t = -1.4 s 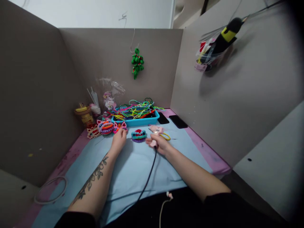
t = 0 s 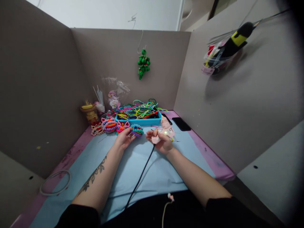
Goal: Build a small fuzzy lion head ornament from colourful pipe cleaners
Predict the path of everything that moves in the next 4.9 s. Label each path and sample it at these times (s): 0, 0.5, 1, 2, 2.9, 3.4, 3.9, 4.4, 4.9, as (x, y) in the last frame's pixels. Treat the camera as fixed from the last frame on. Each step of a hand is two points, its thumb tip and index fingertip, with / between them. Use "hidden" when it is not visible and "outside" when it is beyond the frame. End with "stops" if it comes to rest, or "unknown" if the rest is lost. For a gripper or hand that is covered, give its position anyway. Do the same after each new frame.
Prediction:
pink hot glue gun: (165, 130) (154, 131) (156, 134) (161, 130) (155, 138) (157, 136) (158, 133) stops
teal and purple pipe cleaner lion head: (136, 130) (116, 119) (120, 122) (143, 139) (142, 142) (142, 141) (142, 141) (142, 138) (138, 137)
left hand: (131, 128)/(131, 128) (109, 122)/(110, 122) (114, 124)/(116, 124) (139, 143)/(137, 144) (136, 137)/(136, 138) (135, 138)/(135, 138) (137, 143)/(135, 144) (138, 140)/(137, 140) (104, 138)/(104, 139)
right hand: (157, 134)/(154, 136) (144, 135)/(144, 139) (150, 134)/(150, 137) (155, 131)/(154, 135) (151, 145)/(151, 144) (154, 143)/(152, 143) (154, 136)/(154, 135) stops

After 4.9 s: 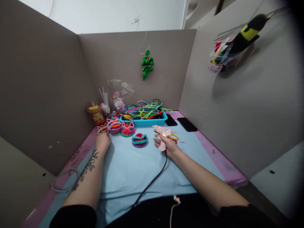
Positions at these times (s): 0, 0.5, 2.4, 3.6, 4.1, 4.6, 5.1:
left hand: (110, 138)/(110, 139) (123, 134)/(121, 135) (149, 141)/(149, 140) (150, 141)/(149, 142) stops
right hand: (159, 134)/(159, 134) (160, 132)/(158, 132) (151, 144)/(151, 138) (152, 144)/(151, 137) (151, 143)/(150, 137) (151, 144)/(152, 132) (150, 144)/(151, 133)

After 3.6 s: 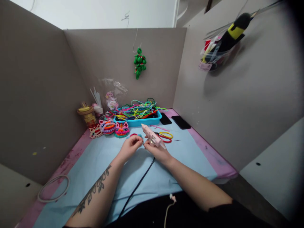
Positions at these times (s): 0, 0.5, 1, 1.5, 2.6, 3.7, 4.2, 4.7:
pink hot glue gun: (153, 137) (153, 135) (154, 137) (154, 137) (159, 132) (152, 134) (152, 134) (157, 132)
left hand: (144, 142)/(143, 143) (143, 142)/(143, 142) (143, 142)/(143, 144) (142, 142)/(143, 143) (137, 135)/(136, 135) (139, 138)/(140, 138) (140, 140)/(141, 137) (139, 139)/(139, 139)
right hand: (146, 144)/(145, 137) (145, 144)/(144, 137) (144, 145)/(145, 132) (144, 145)/(145, 133) (147, 138)/(149, 134) (142, 143)/(142, 137) (142, 143)/(142, 138) (146, 138)/(149, 133)

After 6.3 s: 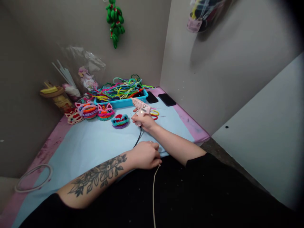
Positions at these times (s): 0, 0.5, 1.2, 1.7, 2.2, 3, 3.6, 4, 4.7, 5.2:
pink hot glue gun: (142, 108) (140, 108) (142, 108) (142, 109) (138, 114) stops
left hand: (159, 162)/(158, 161) (163, 160)/(160, 162) (164, 163)/(163, 163) (119, 112)/(119, 114) (125, 118)/(125, 121) (125, 119)/(126, 120) (125, 119)/(126, 121) (124, 119)/(124, 119) stops
right hand: (133, 118)/(135, 111) (131, 119)/(133, 112) (132, 118)/(135, 112) (132, 118)/(135, 112) (128, 124)/(129, 115) stops

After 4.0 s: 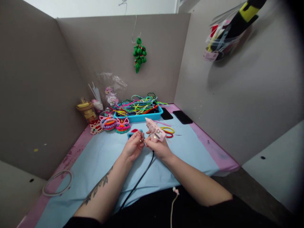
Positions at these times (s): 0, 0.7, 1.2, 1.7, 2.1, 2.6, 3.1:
pink hot glue gun: (156, 130) (156, 131) (156, 130) (156, 130) (160, 131) (164, 130) (163, 130)
left hand: (142, 135)/(141, 134) (144, 136)/(141, 131) (144, 135)/(142, 132) (144, 136)/(142, 132) (139, 133)/(137, 131) (137, 139)/(140, 139) (139, 142)/(140, 140)
right hand: (146, 140)/(145, 133) (146, 140)/(145, 133) (146, 140)/(146, 132) (146, 140)/(145, 132) (148, 139)/(150, 131) (150, 138)/(153, 132) (149, 138)/(153, 132)

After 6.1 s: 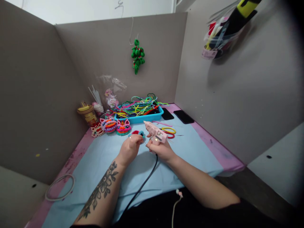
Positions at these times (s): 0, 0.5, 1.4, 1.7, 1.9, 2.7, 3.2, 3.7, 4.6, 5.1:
pink hot glue gun: (156, 134) (156, 133) (153, 135) (152, 135) (152, 135) (152, 138) (148, 140) (147, 140) (145, 141) (151, 137)
left hand: (140, 142)/(142, 140) (141, 140)/(141, 137) (144, 143)/(142, 140) (143, 142)/(142, 143) (142, 141)/(141, 142) (142, 141)/(141, 142) (141, 143)/(142, 144) (141, 145)/(142, 145) (139, 145)/(140, 146) (129, 142)/(128, 138)
right hand: (147, 144)/(147, 135) (146, 143)/(148, 135) (143, 142)/(144, 138) (143, 142)/(144, 138) (143, 142)/(142, 138) (142, 145)/(143, 132) (140, 146)/(140, 136) unknown

